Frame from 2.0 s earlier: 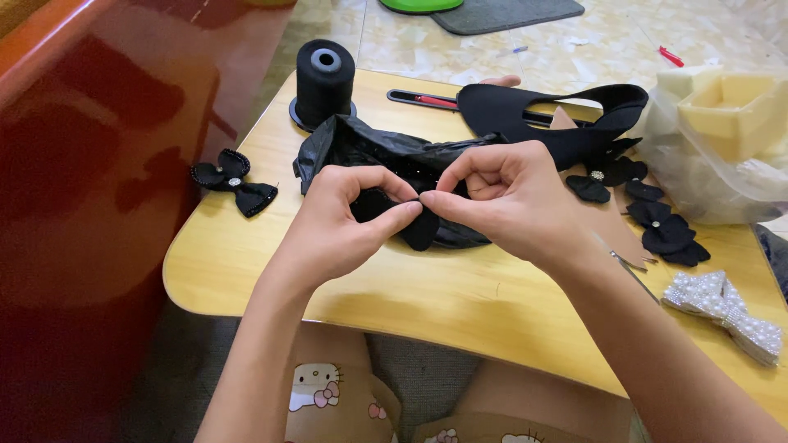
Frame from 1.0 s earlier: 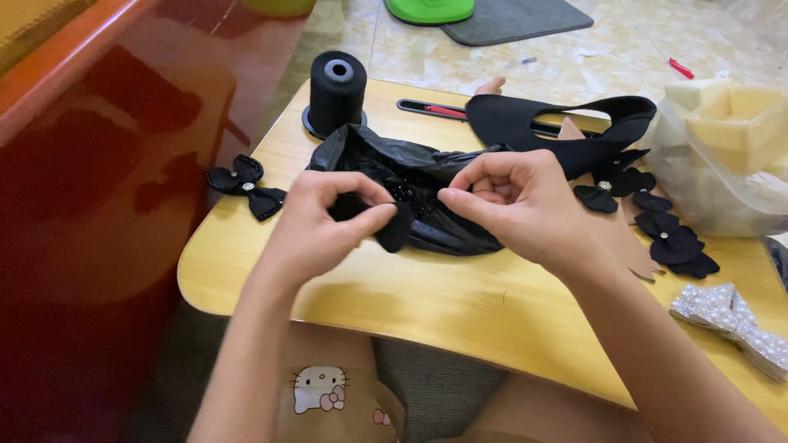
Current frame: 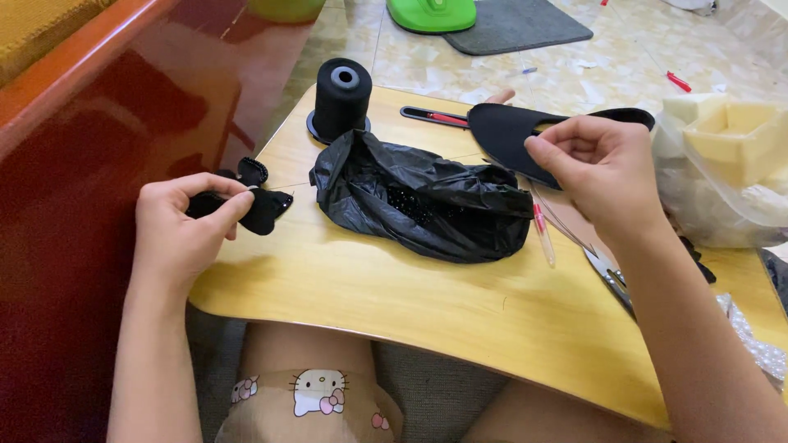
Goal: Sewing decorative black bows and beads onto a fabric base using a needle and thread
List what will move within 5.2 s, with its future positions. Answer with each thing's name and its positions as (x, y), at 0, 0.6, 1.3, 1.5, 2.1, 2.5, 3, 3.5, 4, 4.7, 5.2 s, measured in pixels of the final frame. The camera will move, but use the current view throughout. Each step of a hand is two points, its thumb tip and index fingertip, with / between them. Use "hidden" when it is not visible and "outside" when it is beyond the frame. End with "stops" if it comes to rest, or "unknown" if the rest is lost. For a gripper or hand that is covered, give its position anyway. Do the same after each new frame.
sewing needle with black thread: (533, 138) (565, 133) (513, 130) (505, 130) (494, 137) (485, 151) (481, 157) (481, 157) (480, 157) (475, 160) (472, 161)
left hand: (249, 195)/(249, 200) (250, 197)/(254, 199) (256, 197)/(258, 199) (256, 195)/(258, 197) (259, 196)/(261, 197) (259, 197)/(260, 199) (262, 200)/(264, 200) (260, 200)/(265, 199) (263, 198)/(267, 200) (259, 196)/(261, 199) (259, 196)/(260, 199)
right hand: (529, 144)/(534, 146) (588, 100)/(566, 120) (514, 139)/(520, 164) (510, 141)/(513, 159) (502, 148)/(505, 165) (489, 159)/(503, 176) (484, 164)/(498, 178) (485, 165)/(499, 180) (483, 166)/(494, 177) (478, 169)/(494, 183) (477, 169)/(487, 184)

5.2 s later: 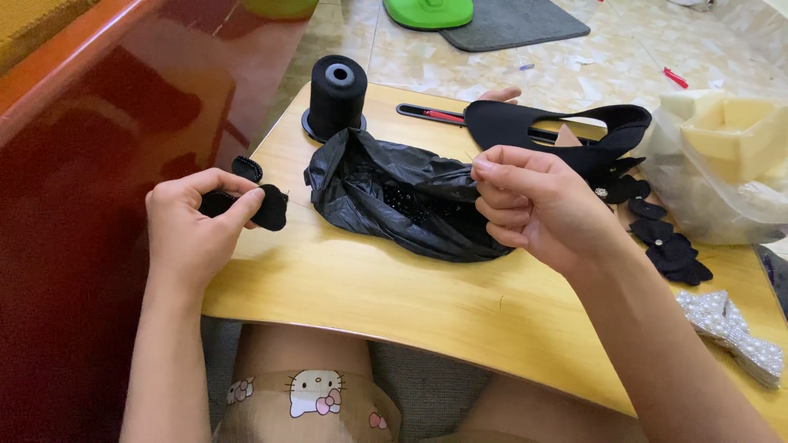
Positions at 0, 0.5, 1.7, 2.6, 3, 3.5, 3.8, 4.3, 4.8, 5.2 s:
black fabric bow with pearl bead: (243, 206) (271, 204) (365, 197) (363, 198) (361, 199) (360, 200) (362, 202) (364, 203) (375, 203) (388, 202)
sewing needle with black thread: (472, 158) (466, 159) (429, 171) (439, 167) (438, 166) (438, 167) (437, 168) (438, 169) (428, 169) (415, 182)
left hand: (257, 194)/(258, 197) (286, 193)/(287, 195) (380, 178)/(381, 185) (378, 179)/(377, 186) (376, 181)/(375, 187) (375, 183)/(374, 188) (378, 184)/(376, 190) (379, 187)/(377, 194) (390, 188)/(389, 192) (404, 187)/(401, 192)
right hand: (476, 166)/(487, 180) (472, 166)/(485, 181) (435, 181)/(432, 185) (445, 177)/(442, 181) (445, 177)/(442, 181) (445, 177)/(442, 181) (442, 178)/(440, 180) (443, 179)/(441, 181) (433, 179)/(430, 185) (427, 190)/(416, 198)

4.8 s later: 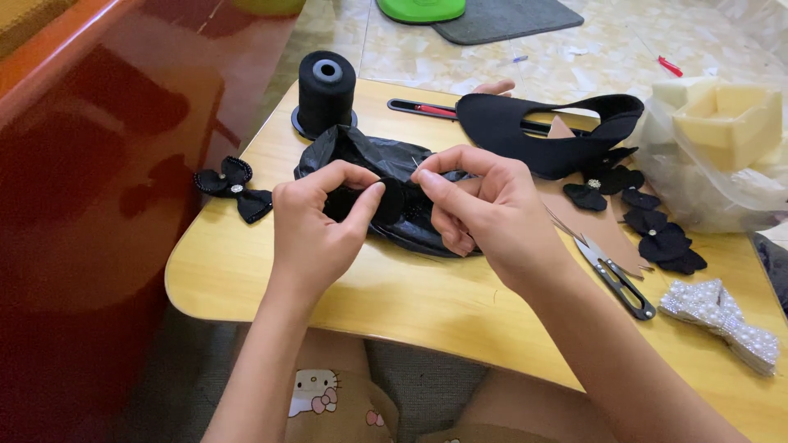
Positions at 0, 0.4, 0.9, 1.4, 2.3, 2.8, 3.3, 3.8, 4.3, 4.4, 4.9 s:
black fabric bow with pearl bead: (364, 201) (377, 200) (380, 203) (378, 205) (385, 206) (390, 209) (378, 195) (381, 202) (373, 211) (337, 210) (265, 225)
sewing needle with black thread: (416, 165) (403, 178) (401, 184) (401, 184) (406, 186) (409, 184) (393, 168) (411, 182) (498, 129) (520, 120) (571, 110)
left hand: (379, 185)/(378, 189) (393, 184)/(390, 189) (394, 183)/(394, 189) (395, 185)/(392, 192) (400, 189)/(398, 198) (405, 193)/(409, 198) (388, 179)/(396, 178) (406, 192)/(413, 190) (396, 209)/(403, 207) (355, 203)/(361, 196) (283, 218)/(283, 217)
right hand: (421, 176)/(418, 181) (416, 187)/(405, 195) (412, 194)/(406, 205) (409, 194)/(404, 207) (414, 197)/(406, 213) (414, 190)/(421, 190) (469, 132)/(455, 143) (427, 157)/(416, 169) (497, 126)/(493, 142) (520, 118)/(519, 134) (576, 104)/(588, 127)

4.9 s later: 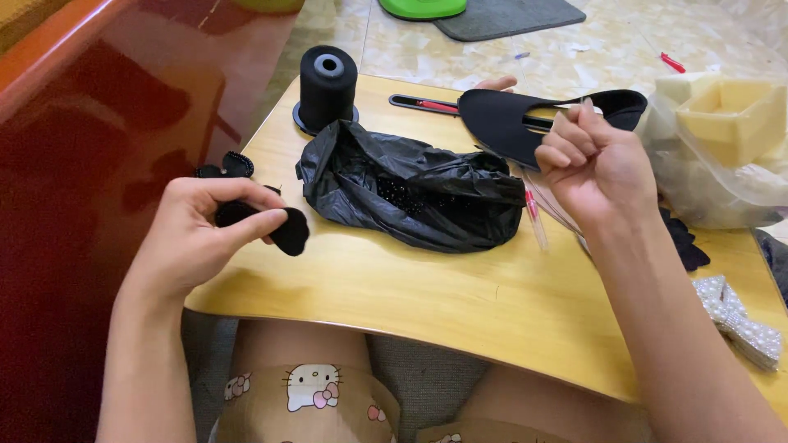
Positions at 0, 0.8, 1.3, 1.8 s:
black fabric bow with pearl bead: (265, 223) (388, 203) (389, 168) (381, 168)
sewing needle with black thread: (571, 107) (413, 195) (417, 174) (423, 197)
left hand: (283, 215)/(283, 214) (387, 187)/(403, 155) (411, 181)/(411, 177) (400, 183)/(409, 178)
right hand: (577, 102)/(589, 125) (414, 210)/(418, 219) (422, 185)/(422, 187) (424, 199)/(437, 211)

